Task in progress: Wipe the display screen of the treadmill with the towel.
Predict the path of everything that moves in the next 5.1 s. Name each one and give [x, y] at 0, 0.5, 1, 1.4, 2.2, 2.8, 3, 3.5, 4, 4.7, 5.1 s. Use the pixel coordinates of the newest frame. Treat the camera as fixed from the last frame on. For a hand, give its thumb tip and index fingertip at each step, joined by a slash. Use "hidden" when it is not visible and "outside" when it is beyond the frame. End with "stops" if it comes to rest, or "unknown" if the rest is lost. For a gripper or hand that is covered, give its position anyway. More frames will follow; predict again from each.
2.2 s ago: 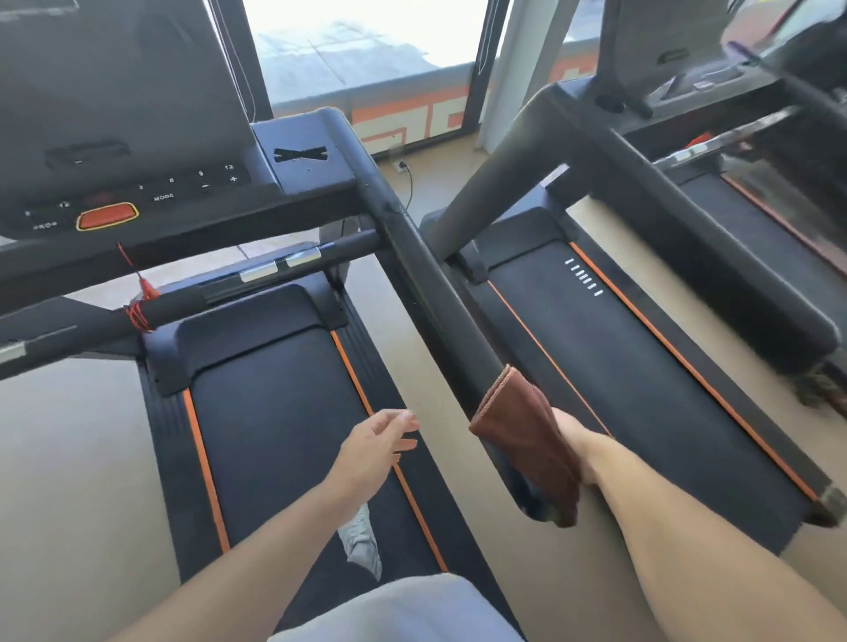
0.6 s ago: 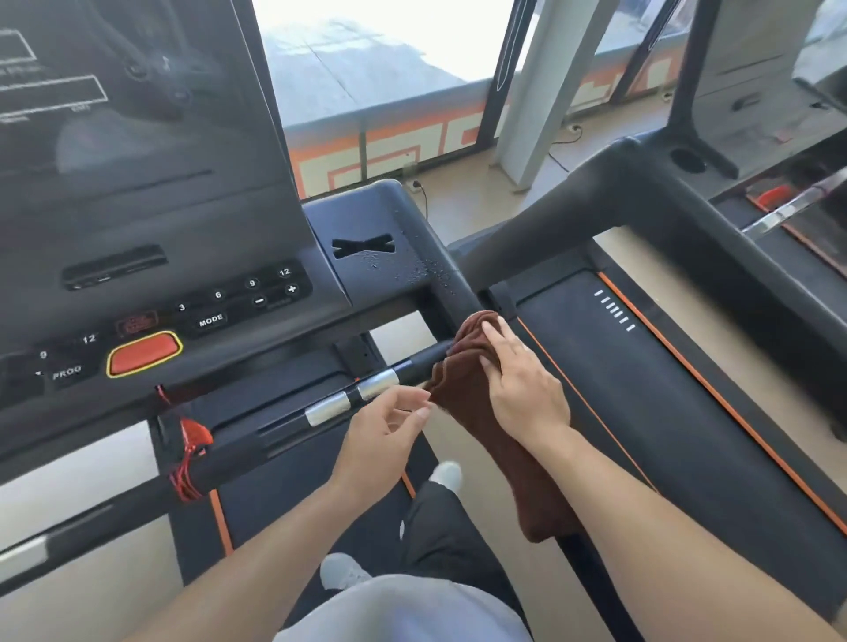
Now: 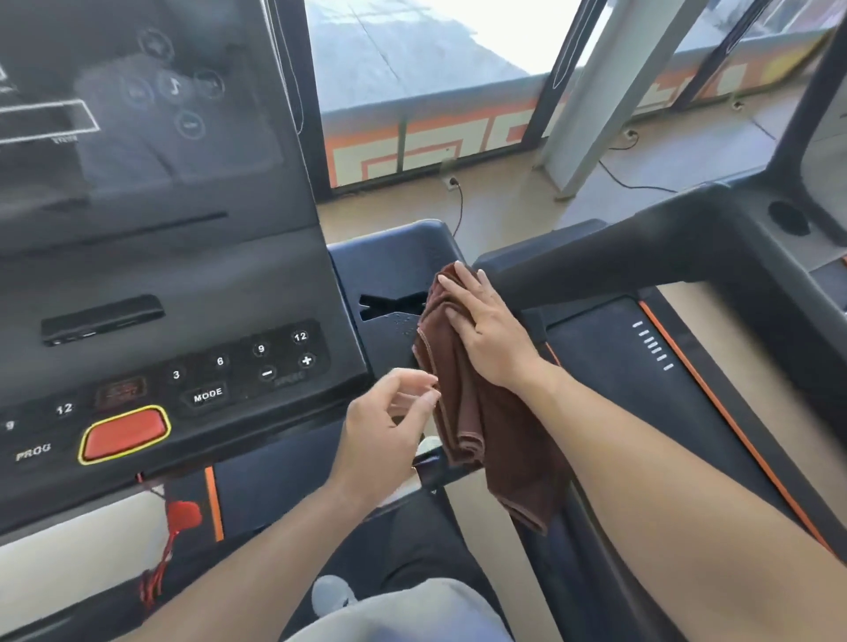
brown towel: [483, 397] [433, 292] [433, 317] [418, 320] [461, 327] [435, 326] [421, 319] [426, 291] [533, 456] [564, 547] outside
left hand: [433, 394]/[439, 387] [429, 375]/[438, 370] [397, 449]/[405, 446] [384, 435]/[387, 433] [401, 435]/[396, 434] [404, 434]/[401, 430] [403, 434]/[403, 433] [407, 427]/[404, 436] [440, 538]/[439, 524] [528, 630]/[470, 557] outside/[541, 603]
right hand: [449, 307]/[441, 276] [442, 197]/[455, 191] [391, 338]/[379, 292] [368, 319]/[353, 271] [455, 272]/[456, 255] [405, 352]/[387, 318] [371, 340]/[356, 301] [415, 234]/[424, 213] [528, 404]/[516, 431] [560, 601]/[536, 566] outside

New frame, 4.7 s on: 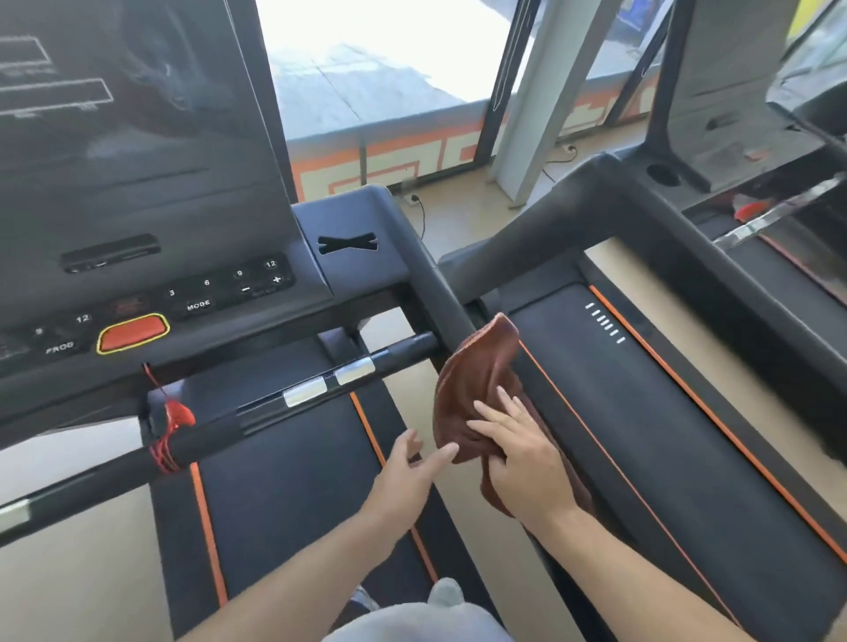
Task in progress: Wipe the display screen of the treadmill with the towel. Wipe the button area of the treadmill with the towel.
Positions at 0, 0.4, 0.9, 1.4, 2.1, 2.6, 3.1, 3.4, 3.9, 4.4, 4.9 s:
brown towel: [490, 404] [544, 501] [537, 540] [305, 413] [234, 432] [362, 375] [268, 418] [373, 376] [290, 408] [270, 421] [277, 418]
left hand: [457, 442]/[418, 422] [520, 473]/[479, 455] [497, 522]/[502, 518] [216, 454]/[200, 404] [133, 463]/[139, 436] [164, 444]/[178, 432] [152, 444]/[174, 431] [157, 446]/[180, 434] [148, 446]/[170, 431] [204, 415]/[202, 410] [255, 482]/[249, 476]
right hand: [491, 446]/[469, 419] [547, 542]/[545, 479] [571, 493]/[567, 487] [388, 356]/[392, 328] [199, 418]/[234, 419] [368, 343]/[378, 365] [198, 428]/[224, 412] [373, 342]/[392, 359] [222, 416]/[223, 411] [298, 384]/[325, 375] [272, 363]/[267, 359]

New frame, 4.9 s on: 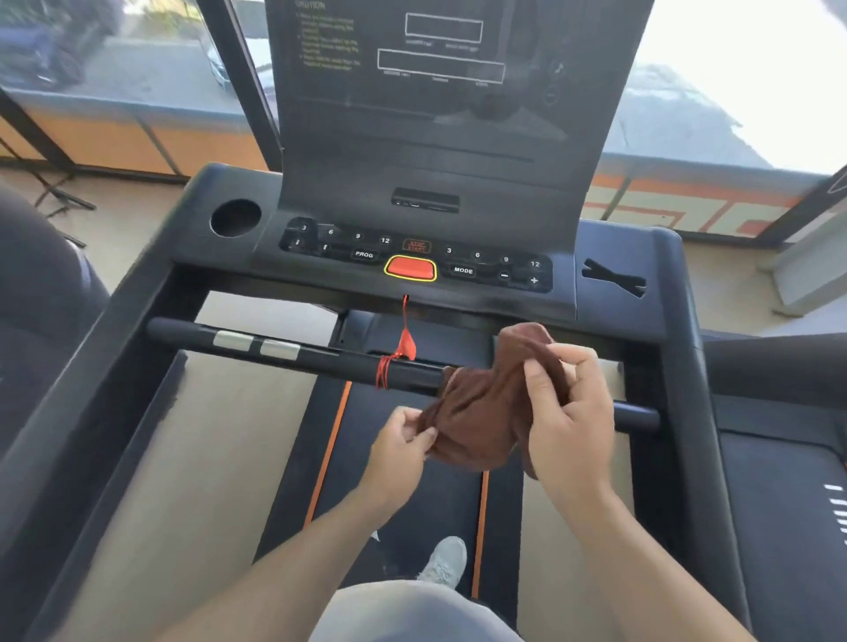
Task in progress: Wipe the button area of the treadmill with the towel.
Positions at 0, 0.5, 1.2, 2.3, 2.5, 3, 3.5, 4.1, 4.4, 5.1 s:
brown towel: [490, 404] [269, 472] [231, 350] [279, 367] [310, 367] [308, 353] [206, 368] [244, 357] [293, 369] [302, 374]
left hand: [430, 437]/[429, 429] [218, 422]/[238, 424] [252, 416]/[266, 390] [271, 406]/[248, 389] [326, 404]/[297, 388] [323, 414]/[294, 401] [219, 433]/[202, 423] [216, 407]/[212, 387] [290, 419]/[280, 402] [310, 442]/[295, 432]
right hand: [528, 362]/[534, 359] [274, 412]/[248, 407] [320, 296]/[277, 301] [252, 351]/[293, 375] [274, 366]/[309, 376] [326, 401]/[271, 364] [219, 361]/[158, 337] [223, 337]/[259, 358] [272, 360]/[302, 363] [327, 347]/[335, 353]

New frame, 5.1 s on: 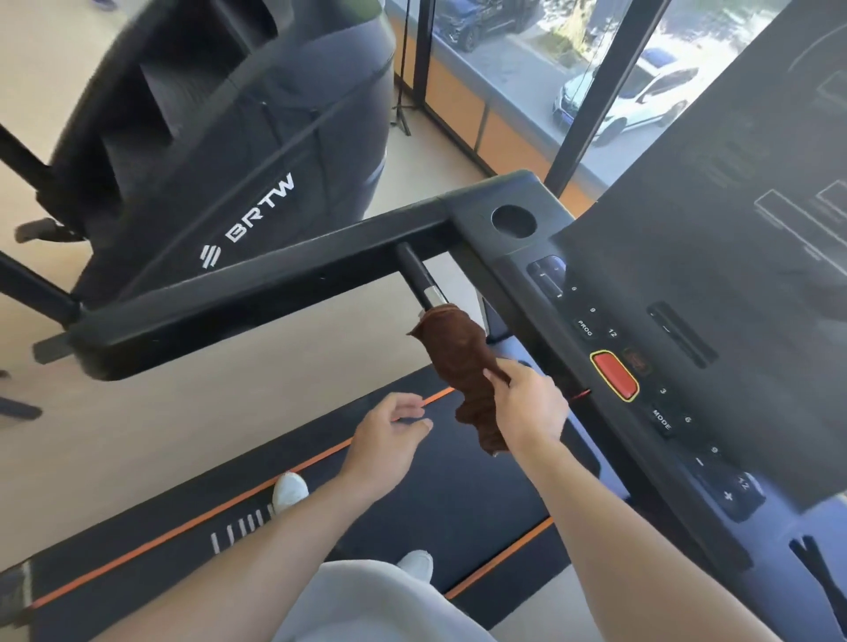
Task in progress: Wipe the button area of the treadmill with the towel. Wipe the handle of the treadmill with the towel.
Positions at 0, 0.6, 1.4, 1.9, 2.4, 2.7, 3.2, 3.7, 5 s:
brown towel: [463, 368] [456, 367] [164, 370] [84, 317] [102, 320] [123, 337] [250, 284] [249, 268] [273, 252]
left hand: [426, 418]/[422, 400] [396, 357]/[394, 344] [145, 316]/[167, 320] outside/[3, 289] [7, 344]/[34, 348] outside/[0, 366] [82, 297]/[80, 297] [66, 320]/[69, 319] [117, 269]/[125, 268]
right hand: [494, 366]/[492, 375] [496, 351]/[490, 349] [213, 410]/[221, 414] [147, 259]/[137, 215] [59, 332]/[121, 313] [64, 327]/[118, 332] [222, 258]/[253, 277] [251, 304]/[235, 264] [247, 273]/[265, 259]

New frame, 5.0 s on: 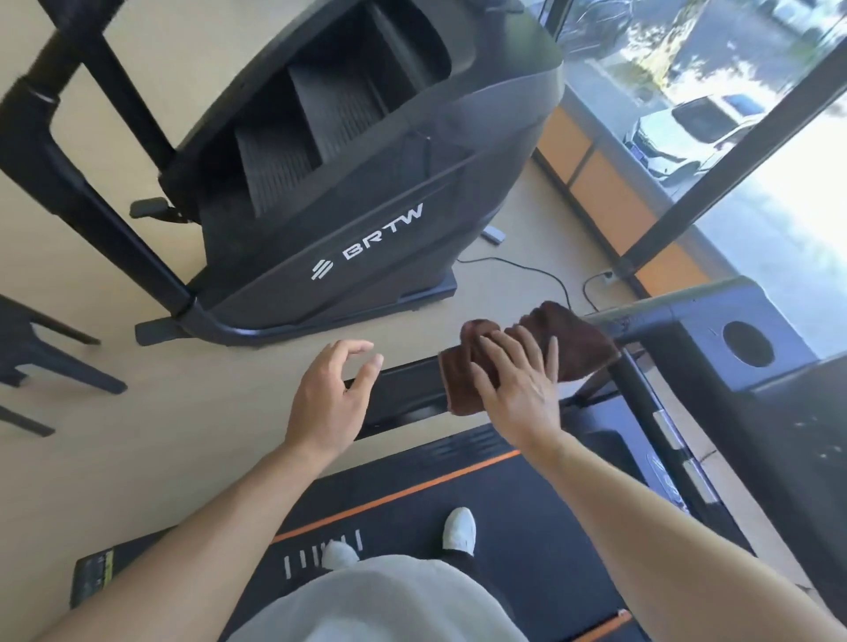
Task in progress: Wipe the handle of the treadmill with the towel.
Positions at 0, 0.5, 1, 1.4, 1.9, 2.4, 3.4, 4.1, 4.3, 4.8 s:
brown towel: [523, 357] [408, 392] [602, 332] [713, 315] [730, 317] [715, 332] [733, 323] [747, 313] [694, 308] [718, 307]
left hand: [374, 358]/[373, 352] [370, 325]/[374, 321] [567, 313]/[558, 315] [633, 309]/[616, 308] [636, 308]/[622, 307] [647, 299]/[621, 292] [652, 296]/[626, 294] [654, 294]/[626, 292] [660, 273]/[625, 269] [580, 269]/[568, 281]
right hand: [475, 366]/[482, 345] [339, 428]/[347, 388] [580, 305]/[586, 324] [717, 269]/[712, 274] [704, 321]/[729, 304] [714, 351]/[717, 338] [687, 326]/[697, 296] [719, 288]/[726, 277] [647, 314]/[635, 294] [685, 273]/[678, 297]

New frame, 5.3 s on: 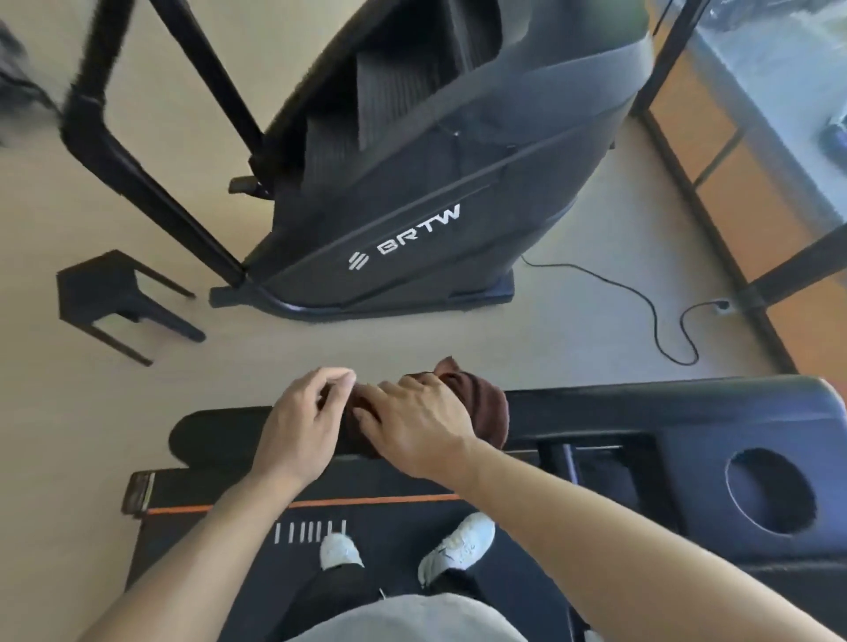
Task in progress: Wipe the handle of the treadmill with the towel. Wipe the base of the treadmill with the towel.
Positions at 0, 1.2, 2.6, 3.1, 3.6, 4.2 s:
brown towel: [443, 408] [222, 436] outside outside outside outside
left hand: [345, 377]/[353, 376] [118, 524]/[144, 513] outside outside outside outside
right hand: [359, 409]/[365, 390] [159, 449]/[157, 439] outside outside outside outside

